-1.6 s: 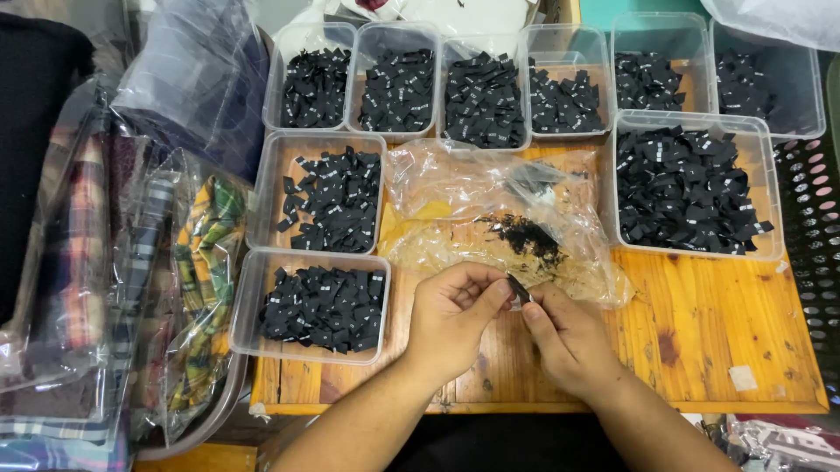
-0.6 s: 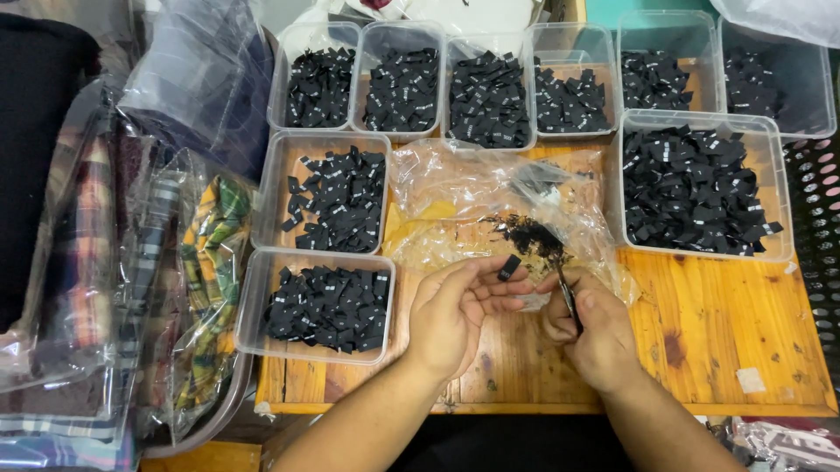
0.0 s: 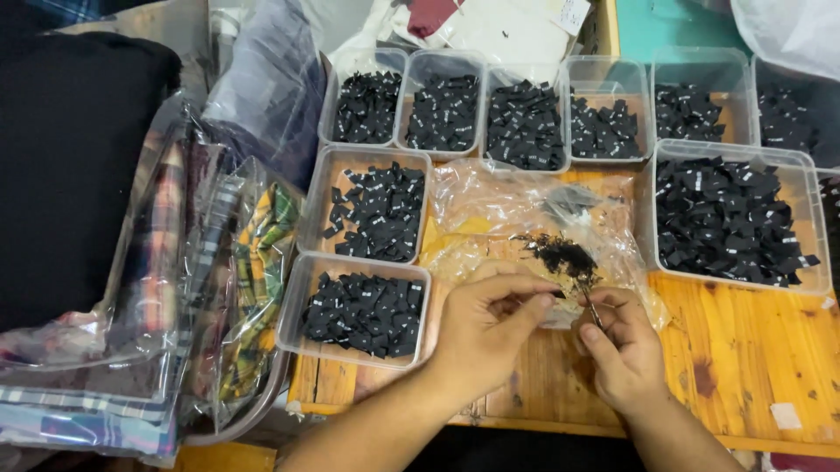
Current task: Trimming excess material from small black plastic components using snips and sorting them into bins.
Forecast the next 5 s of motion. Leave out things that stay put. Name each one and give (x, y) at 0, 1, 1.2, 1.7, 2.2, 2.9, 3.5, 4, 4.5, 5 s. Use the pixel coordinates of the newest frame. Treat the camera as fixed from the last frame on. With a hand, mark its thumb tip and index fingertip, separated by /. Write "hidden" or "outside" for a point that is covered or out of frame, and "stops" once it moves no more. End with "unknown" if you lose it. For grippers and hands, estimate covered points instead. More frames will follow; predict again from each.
black metal thread snips: (593, 312) (649, 326) (752, 269) (689, 231) (700, 221) (698, 218) (670, 248) (690, 245) (639, 296) (614, 312)
left hand: (549, 302)/(558, 288) (541, 165)/(546, 135) (601, 297)/(613, 241) (540, 350)/(555, 337) (553, 343)/(564, 326) (610, 331)/(597, 328) (580, 302)/(588, 272) (588, 303)/(596, 263) (559, 306)/(561, 272) (563, 308)/(565, 275)
right hand: (586, 328)/(589, 302) (626, 335)/(634, 298) (710, 266)/(720, 262) (682, 244)/(680, 225) (701, 237)/(698, 211) (691, 232)/(689, 222) (660, 260)/(663, 245) (682, 255)/(687, 239) (619, 312)/(631, 282) (593, 308)/(595, 300)

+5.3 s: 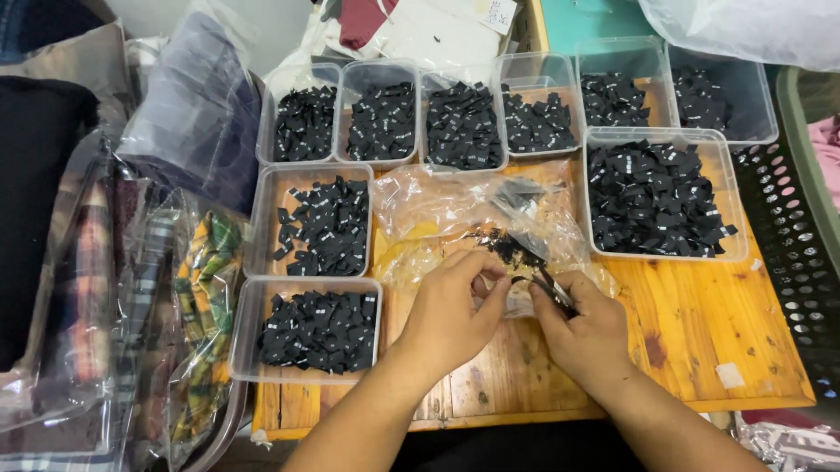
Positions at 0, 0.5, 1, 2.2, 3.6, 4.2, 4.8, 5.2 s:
black metal thread snips: (555, 292) (572, 285) (556, 291) (543, 309) (525, 285) (519, 291) stops
left hand: (502, 284)/(507, 281) (504, 283)/(501, 274) (503, 281)/(503, 278) (507, 279)/(504, 252) (502, 280)/(502, 271) (504, 286)/(509, 281) stops
right hand: (537, 292)/(543, 292) (553, 281)/(560, 286) (531, 275)/(544, 282) (524, 312)/(526, 286) (534, 303)/(529, 326) (528, 308)/(519, 317) stops

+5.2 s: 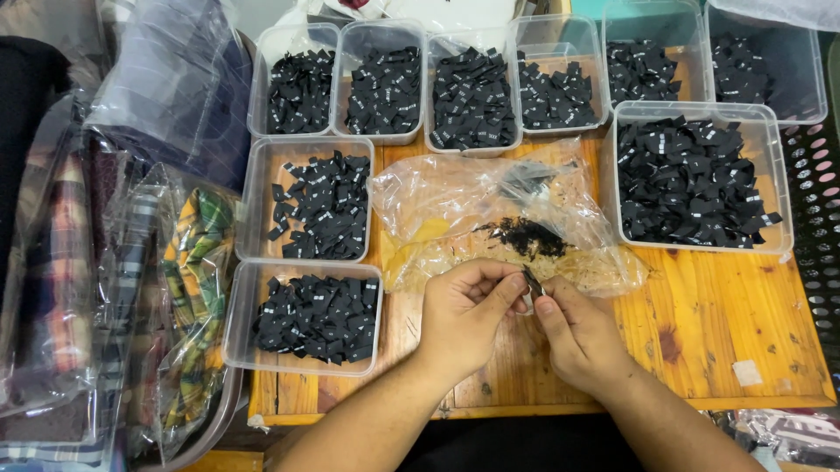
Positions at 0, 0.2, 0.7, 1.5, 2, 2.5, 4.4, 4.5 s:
black metal thread snips: (533, 283) (531, 283) (531, 282) (547, 274) (535, 283) (534, 283) (588, 286) (588, 286)
small black tag with white print: (525, 273) (524, 273) (522, 271) (524, 270) (525, 273) (524, 272) (552, 280) (552, 280)
left hand: (522, 280)/(525, 277) (520, 280)/(523, 278) (519, 279)/(523, 277) (521, 276)/(524, 274) (520, 280)/(524, 274) (521, 281)/(524, 275) (526, 302)/(549, 268) (528, 303)/(551, 267)
right hand: (542, 302)/(530, 307) (542, 301)/(529, 308) (540, 301)/(531, 307) (556, 293)/(555, 323) (545, 300)/(544, 318) (545, 299)/(544, 319) (549, 295)/(552, 292) (549, 295)/(553, 295)

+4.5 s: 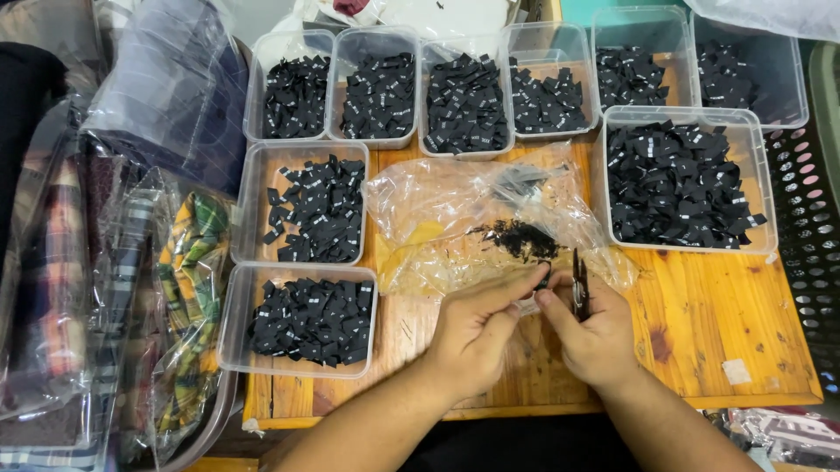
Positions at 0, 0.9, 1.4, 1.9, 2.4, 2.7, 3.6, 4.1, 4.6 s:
black metal thread snips: (579, 286) (565, 291) (570, 289) (564, 290) (580, 287) (563, 291) (533, 297) stops
small black tag with white print: (543, 281) (520, 284) (515, 283) (520, 299) (534, 289) (525, 285) stops
left hand: (520, 303)/(541, 268) (525, 295)/(523, 254) (518, 292)/(509, 264) (518, 306)/(523, 243) (527, 295)/(533, 284) (520, 290)/(523, 287) (519, 292)/(521, 290) stops
right hand: (541, 295)/(545, 296) (534, 308)/(534, 301) (540, 300)/(539, 295) (532, 302)/(532, 296) (542, 296)/(544, 289) (566, 301)/(533, 306) (542, 313)/(525, 312) stops

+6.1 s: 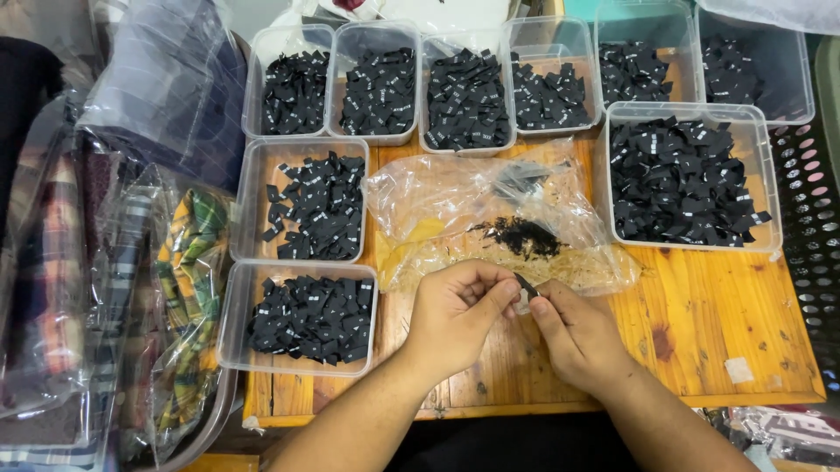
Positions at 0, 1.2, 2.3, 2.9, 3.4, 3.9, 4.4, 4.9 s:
black metal thread snips: (528, 288) (566, 304) (578, 291) (570, 282) (535, 296) stops
small black tag with white print: (517, 278) (520, 288) (531, 300) (526, 280) (520, 284) (523, 292) stops
left hand: (517, 287)/(519, 288) (520, 296)/(522, 242) (534, 317)/(537, 251) (522, 288)/(523, 272) (518, 292)/(520, 285) (520, 294)/(525, 295) stops
right hand: (540, 301)/(535, 316) (544, 302)/(539, 286) (542, 300)/(542, 301) (574, 292)/(541, 300) (545, 313)/(533, 316) stops

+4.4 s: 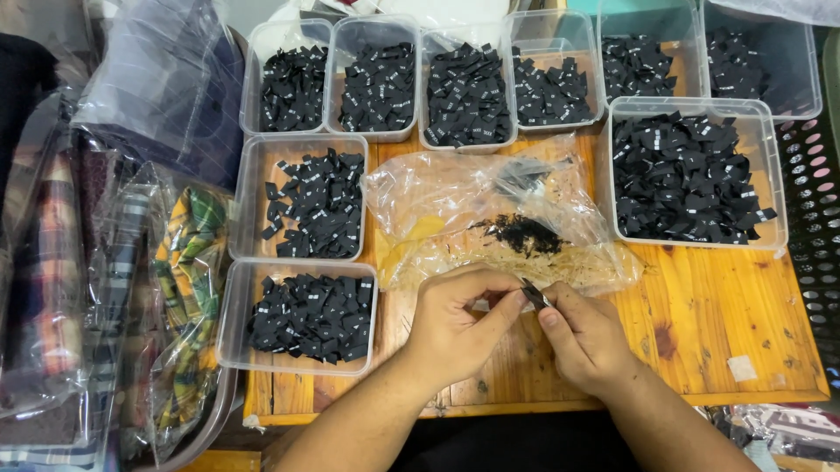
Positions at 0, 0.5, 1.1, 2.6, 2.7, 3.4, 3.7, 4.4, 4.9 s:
black metal thread snips: (534, 295) (534, 295) (533, 294) (540, 274) (535, 278) (528, 285) (527, 286) (529, 285) (545, 275)
small black tag with white print: (524, 290) (523, 290) (522, 288) (515, 269) stops
left hand: (521, 293)/(524, 297) (520, 292)/(524, 296) (518, 291)/(522, 296) (514, 282)/(517, 273) (515, 282)/(518, 275) (513, 280)/(517, 281) (512, 281)/(516, 281) (514, 285)/(517, 277) (499, 276)/(519, 267)
right hand: (546, 312)/(535, 311) (545, 311)/(537, 315) (543, 311)/(535, 313) (551, 295)/(547, 323) (546, 297)/(545, 323) (541, 302)/(532, 307) (540, 302)/(534, 311) (543, 301)/(534, 309) (557, 291)/(553, 323)

